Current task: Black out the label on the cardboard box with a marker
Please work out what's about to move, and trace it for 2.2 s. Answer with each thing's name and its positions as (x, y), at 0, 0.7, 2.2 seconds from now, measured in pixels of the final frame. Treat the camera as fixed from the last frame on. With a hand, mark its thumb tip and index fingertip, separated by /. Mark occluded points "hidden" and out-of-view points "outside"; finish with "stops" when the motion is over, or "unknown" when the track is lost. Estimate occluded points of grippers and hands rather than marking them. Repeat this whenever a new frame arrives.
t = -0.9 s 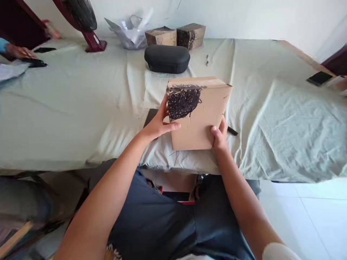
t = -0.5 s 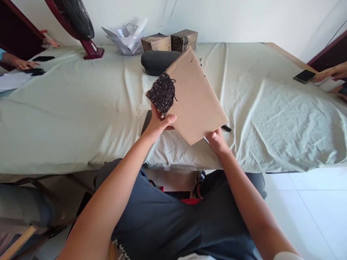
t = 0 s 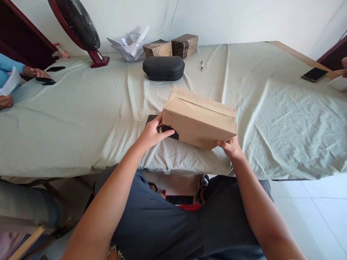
cardboard box with black scribbled patch: (200, 119) (196, 123) (210, 137)
left hand: (174, 131)/(171, 113) (169, 148)/(152, 100) (154, 121)/(167, 121)
right hand: (215, 141)/(226, 111) (232, 141)/(225, 112) (211, 167)/(240, 119)

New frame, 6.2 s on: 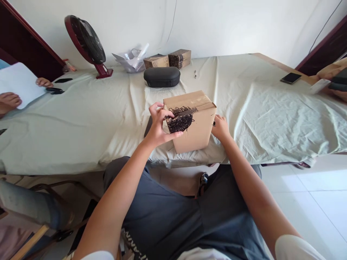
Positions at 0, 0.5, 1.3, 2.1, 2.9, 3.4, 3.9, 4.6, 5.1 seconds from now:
cardboard box with black scribbled patch: (190, 121) (185, 120) (183, 119) (182, 126) (181, 124) (178, 121) (178, 121) (178, 121) (175, 120)
black marker: (214, 123) (214, 112) (244, 112) (203, 122) (228, 123) (219, 129) (214, 123) (210, 127) (214, 124)
left hand: (184, 136)/(171, 118) (180, 132)/(167, 110) (176, 127)/(165, 105) (167, 118)/(164, 104) (166, 118)/(162, 103) (164, 118)/(158, 102) (165, 118)/(158, 102) (166, 118)/(159, 102) (163, 116)/(155, 102)
right hand: (204, 121)/(206, 118) (211, 115)/(211, 113) (239, 96)/(238, 101) (188, 112)/(186, 114) (230, 118)/(228, 112) (219, 131)/(216, 126) (207, 122)/(201, 120) (204, 126)/(205, 119) (210, 124)/(210, 121)

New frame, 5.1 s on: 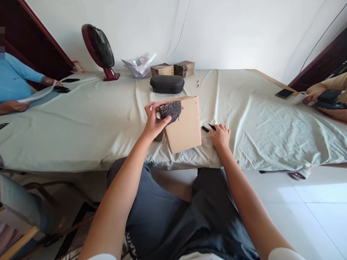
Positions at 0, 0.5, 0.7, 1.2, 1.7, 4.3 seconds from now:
cardboard box with black scribbled patch: (181, 123) (174, 117) (175, 117) (175, 117) (175, 118) (190, 112)
black marker: (216, 130) (221, 138) (220, 138) (213, 135) (217, 133) (224, 138)
black smartphone: (159, 136) (159, 136) (159, 136) (159, 136) (159, 136) (160, 115)
black marker cap: (205, 129) (205, 129) (205, 129) (204, 128) (208, 127) (215, 135)
left hand: (170, 119)/(164, 105) (166, 116)/(157, 102) (167, 117)/(158, 103) (167, 118)/(159, 103) (168, 118)/(159, 103) (171, 120)/(153, 111)
right hand: (212, 130)/(211, 128) (213, 134)/(214, 135) (212, 135)/(212, 133) (206, 132)/(205, 129) (211, 130)/(209, 130) (190, 133)/(208, 111)

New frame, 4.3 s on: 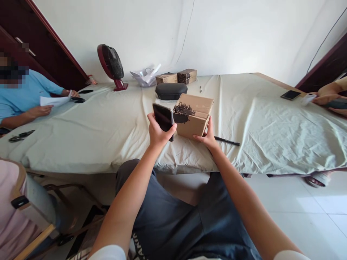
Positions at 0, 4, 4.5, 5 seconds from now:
black smartphone: (164, 120) (163, 133) stops
right hand: (194, 136)/(210, 115) (190, 135)/(207, 121) unknown

